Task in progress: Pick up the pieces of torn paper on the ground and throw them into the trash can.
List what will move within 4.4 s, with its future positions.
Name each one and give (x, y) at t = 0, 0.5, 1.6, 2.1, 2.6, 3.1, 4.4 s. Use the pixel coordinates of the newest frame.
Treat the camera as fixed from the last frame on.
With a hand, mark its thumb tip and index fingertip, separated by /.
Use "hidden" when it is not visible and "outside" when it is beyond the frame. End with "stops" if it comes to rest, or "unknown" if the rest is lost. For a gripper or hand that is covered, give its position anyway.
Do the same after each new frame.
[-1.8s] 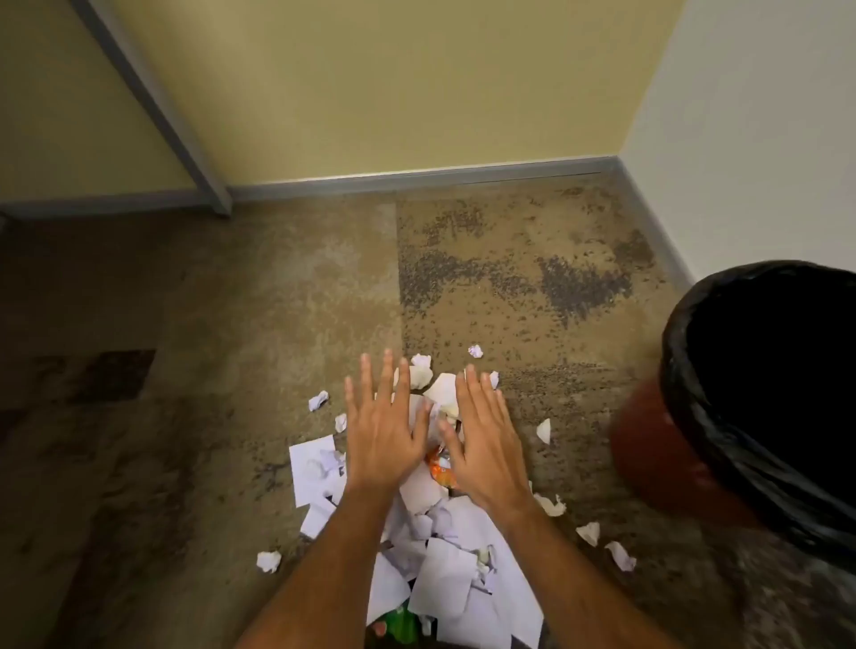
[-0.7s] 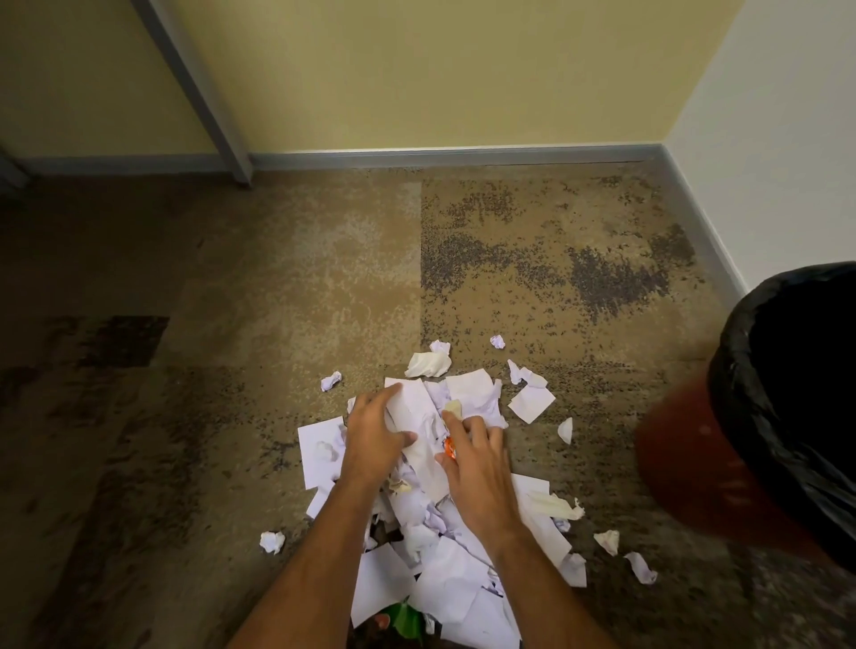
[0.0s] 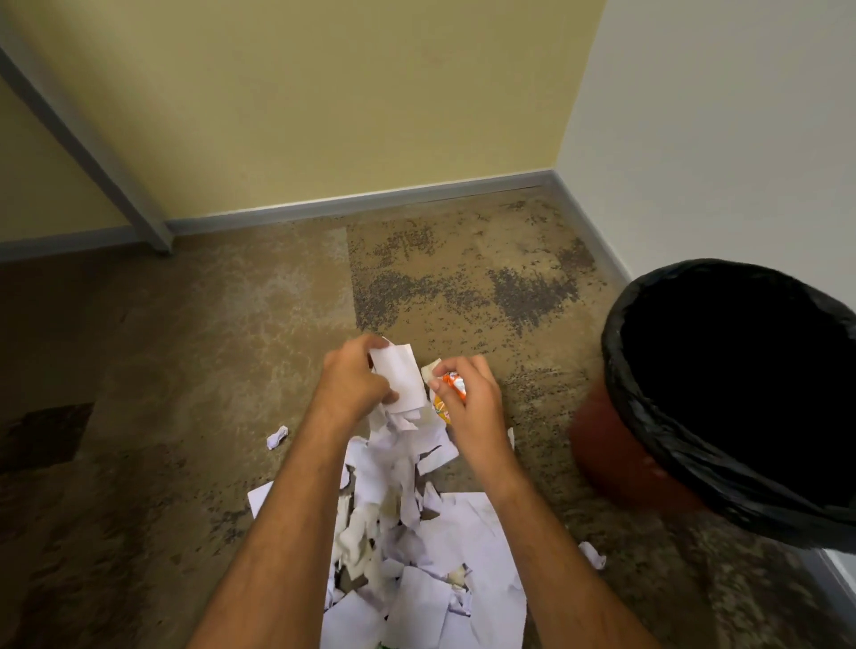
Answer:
white paper pieces: (399, 379) (520, 282) (667, 419) stops
orange wrapper: (449, 391) (557, 307) (690, 433) stops
bunch of small white paper scraps: (475, 417) (475, 417) (475, 417) (475, 417) (475, 417) (476, 414) (488, 394)
left hand: (391, 398)/(384, 345) (536, 312)/(540, 244) (725, 287)/(722, 241) (534, 288)/(529, 268) (475, 460)/(459, 388) (462, 444)/(466, 393) (472, 377)/(474, 371)
right hand: (436, 382)/(438, 380) (561, 286)/(567, 285) (780, 332)/(766, 342) (558, 271)/(551, 284) (487, 451)/(515, 385) (500, 439)/(509, 382) (499, 404)/(508, 387)

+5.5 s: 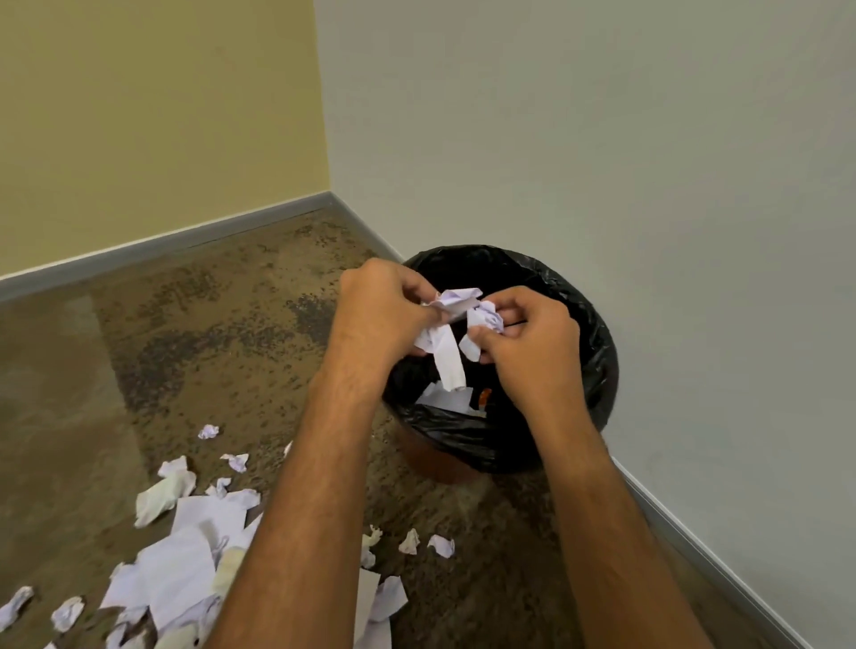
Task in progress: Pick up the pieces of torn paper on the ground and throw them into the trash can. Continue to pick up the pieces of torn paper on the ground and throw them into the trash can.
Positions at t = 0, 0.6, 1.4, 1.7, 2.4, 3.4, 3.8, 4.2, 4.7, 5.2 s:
bunch of large white paper pieces: (181, 562) (181, 562) (181, 562) (181, 562) (194, 559) (233, 401) (451, 336) (497, 358) hidden hidden
left hand: (452, 316)/(440, 310) (438, 312)/(434, 296) (190, 482)/(150, 459) (201, 537)/(161, 469) (207, 549)/(210, 505) (279, 370)/(268, 347) (437, 313)/(427, 287) (477, 330)/(471, 300) (451, 301)/(455, 260) (256, 350)/(258, 339)
right hand: (481, 332)/(481, 311) (477, 338)/(493, 310) (249, 449)/(258, 415) (246, 521)/(275, 452) (247, 580)/(228, 516) (298, 392)/(301, 384) (475, 337)/(493, 330) (511, 341)/(523, 336) (472, 310)/(484, 312) (250, 340)/(260, 339)

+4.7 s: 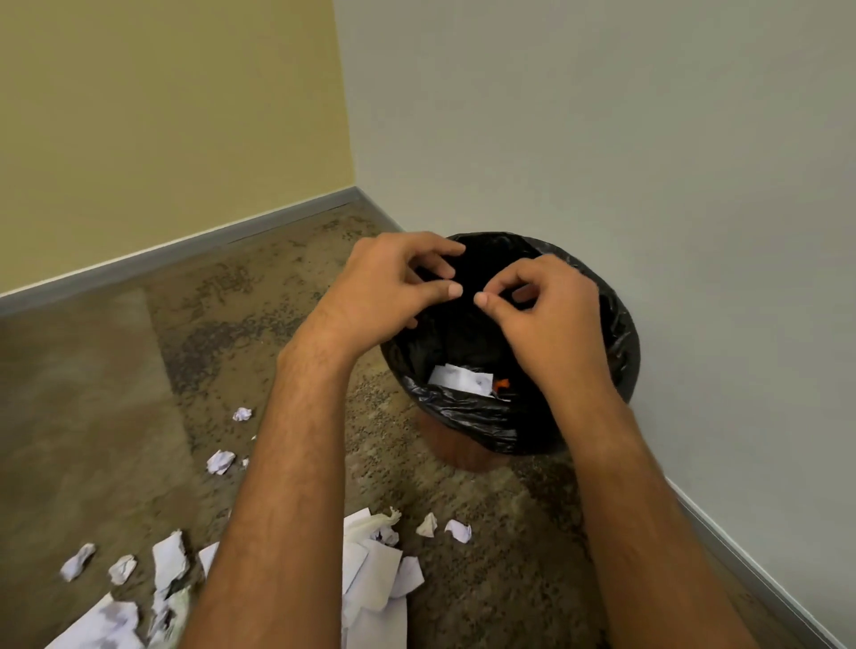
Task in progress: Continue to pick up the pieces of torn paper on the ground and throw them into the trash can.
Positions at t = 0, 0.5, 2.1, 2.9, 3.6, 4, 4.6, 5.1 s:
small crumpled paper scraps: hidden hidden hidden (253, 512) (246, 501) (236, 435) (423, 292) hidden
bunch of crumpled paper bits: hidden hidden hidden hidden hidden (286, 470) (460, 315) hidden
left hand: (457, 287)/(462, 246) (277, 335)/(279, 326) (215, 481)/(225, 471) (233, 510)/(243, 498) (223, 511)/(238, 507) (239, 445)/(233, 440) (425, 310)/(418, 293) (472, 321)/(460, 285)
right hand: (479, 295)/(491, 298) (267, 325)/(275, 324) (247, 453)/(241, 449) (312, 517)/(299, 518) (321, 537)/(310, 539) (298, 471)/(292, 451) (462, 316)/(451, 297) (537, 342)/(517, 297)

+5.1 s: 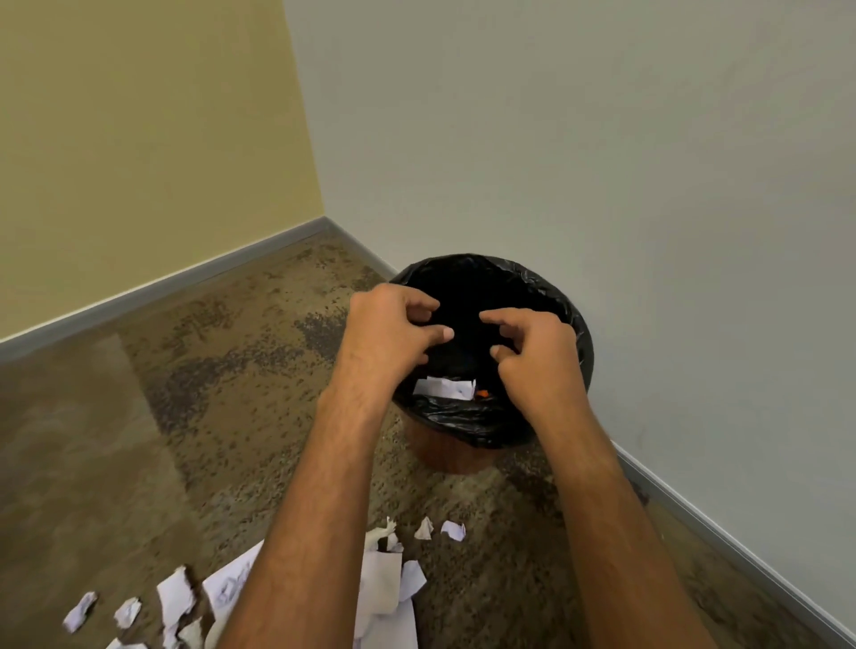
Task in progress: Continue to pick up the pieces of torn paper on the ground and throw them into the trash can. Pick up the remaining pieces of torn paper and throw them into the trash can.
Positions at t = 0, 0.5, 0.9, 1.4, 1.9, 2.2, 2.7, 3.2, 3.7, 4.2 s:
bunch of torn white sheets: hidden (341, 597) (341, 597) (386, 577) (363, 554) (352, 547) (299, 459) (432, 345) (455, 358) (432, 393)
left hand: (446, 336)/(433, 306) (336, 408)/(325, 412) (382, 580)/(385, 510) (373, 591)/(384, 556) (364, 562)/(365, 535) (361, 539)/(366, 515) (316, 465)/(321, 442) (442, 353)/(437, 327) (460, 346)/(452, 322) (396, 316)/(397, 307)
right hand: (504, 349)/(483, 312) (399, 479)/(383, 480) (430, 582)/(417, 493) (423, 578)/(412, 547) (405, 589)/(394, 569) (399, 566)/(393, 556) (339, 495)/(338, 483) (459, 364)/(454, 347) (499, 356)/(487, 331) (421, 353)/(402, 350)

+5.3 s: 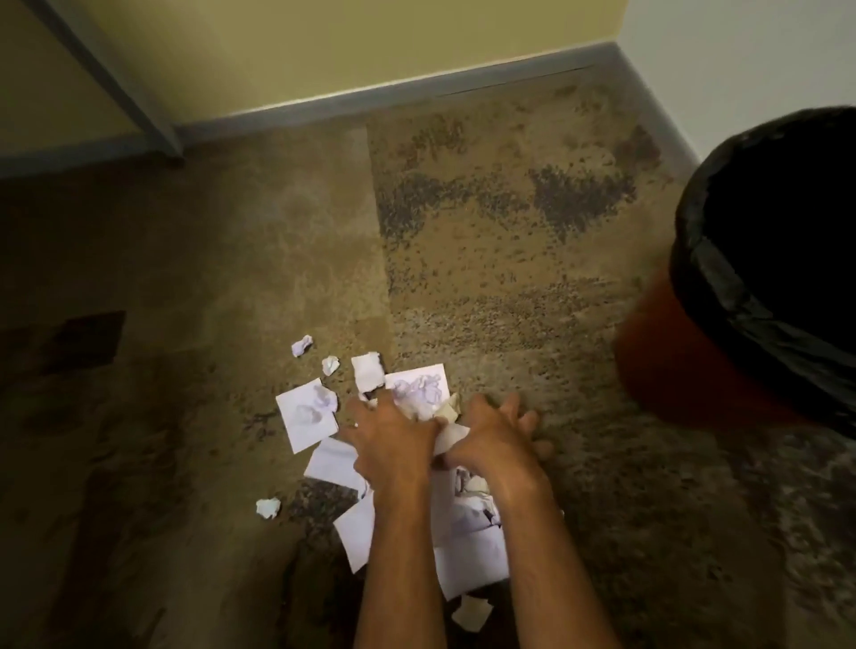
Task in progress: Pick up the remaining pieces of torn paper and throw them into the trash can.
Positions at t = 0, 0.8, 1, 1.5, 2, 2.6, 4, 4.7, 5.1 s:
wad of crumpled cream and white paper: hidden (400, 403) (413, 383) (498, 282) (669, 191) (847, 263) (770, 295) stops
square white paper piece: (451, 438) (467, 452) (478, 439) (575, 361) outside hidden hidden hidden hidden
tiny white paper ball: hidden hidden hidden hidden hidden hidden (567, 424) (528, 352) (649, 168)
tiny lilac paper ball: hidden hidden hidden hidden hidden hidden (589, 331) (576, 329) (691, 192)
left hand: (443, 418)/(389, 390) (408, 419)/(390, 401) (414, 401)/(402, 383) (526, 295)/(518, 272) (803, 200)/(770, 163) outside (563, 432)/(572, 423) (523, 349)/(522, 340) (662, 185)/(657, 160)
right hand: (437, 458)/(472, 407) (483, 446)/(492, 433) (493, 436)/(504, 420) (569, 345)/(573, 337) (832, 297)/outside outside (561, 362)/(566, 320) (561, 329)/(563, 318) (688, 203)/(722, 163)

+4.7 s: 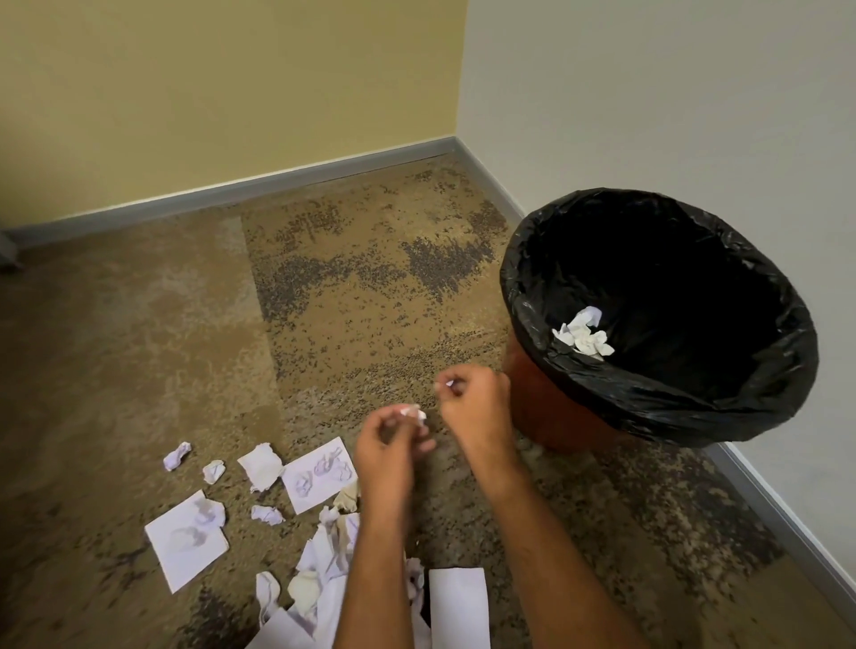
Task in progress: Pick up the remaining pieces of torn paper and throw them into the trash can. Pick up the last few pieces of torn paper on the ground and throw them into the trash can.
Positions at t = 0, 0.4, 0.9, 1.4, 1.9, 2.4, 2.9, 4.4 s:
tiny white paper ball: (413, 415) (457, 250) hidden hidden hidden hidden hidden hidden
tiny lilac paper ball: (452, 384) (489, 266) hidden hidden hidden hidden hidden hidden
bunch of beige and white scraps: (337, 529) (337, 529) (337, 529) (337, 529) (340, 513) (374, 473) (394, 388) (625, 360)
left hand: (409, 413)/(407, 404) (470, 262)/(462, 243) (565, 281)/(551, 237) (348, 469)/(322, 446) (336, 540)/(339, 520) (360, 472)/(362, 455) (378, 384)/(386, 361) (589, 295)/(604, 262)
right hand: (440, 387)/(439, 376) (489, 275)/(503, 244) (644, 281)/(651, 253) (373, 508)/(383, 461) (359, 528)/(340, 497) (383, 473)/(385, 453) (429, 392)/(431, 372) (685, 288)/(663, 276)

